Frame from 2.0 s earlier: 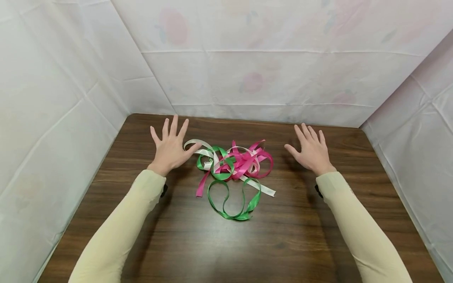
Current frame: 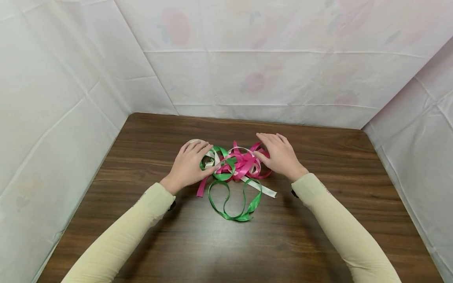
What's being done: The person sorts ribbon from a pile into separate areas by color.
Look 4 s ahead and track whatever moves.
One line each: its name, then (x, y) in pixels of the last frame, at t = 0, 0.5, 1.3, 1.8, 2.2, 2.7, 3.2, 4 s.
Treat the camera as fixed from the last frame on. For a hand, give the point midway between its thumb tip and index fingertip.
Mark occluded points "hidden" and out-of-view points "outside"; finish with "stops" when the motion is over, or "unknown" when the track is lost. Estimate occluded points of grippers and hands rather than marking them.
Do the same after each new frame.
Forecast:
pink satin ribbon: (231, 159) (231, 159) (231, 159) (230, 159) (230, 159) (232, 156) (233, 151) (232, 148)
left hand: (208, 158) (210, 160) (213, 164) (211, 167) (211, 165) (208, 159) (207, 154) (198, 149)
right hand: (250, 144) (241, 150) (234, 158) (233, 160) (233, 160) (237, 157) (242, 152) (249, 147)

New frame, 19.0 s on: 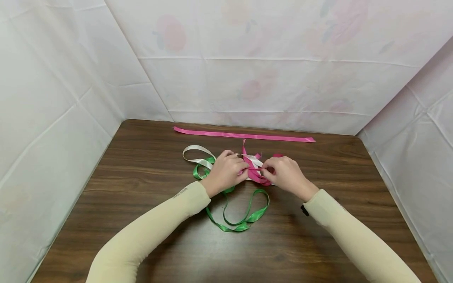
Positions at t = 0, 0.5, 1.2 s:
right hand: (257, 171) (264, 173) (271, 169)

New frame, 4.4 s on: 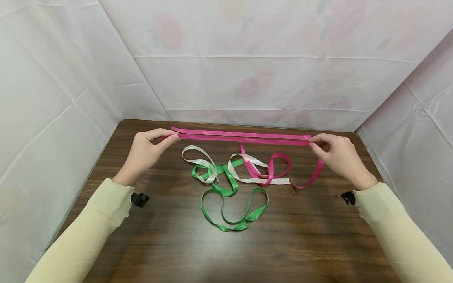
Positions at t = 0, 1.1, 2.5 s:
pink satin ribbon: (249, 140) (246, 139) (246, 131)
left hand: (172, 138) (157, 131) (160, 125)
right hand: (305, 145) (317, 143) (320, 133)

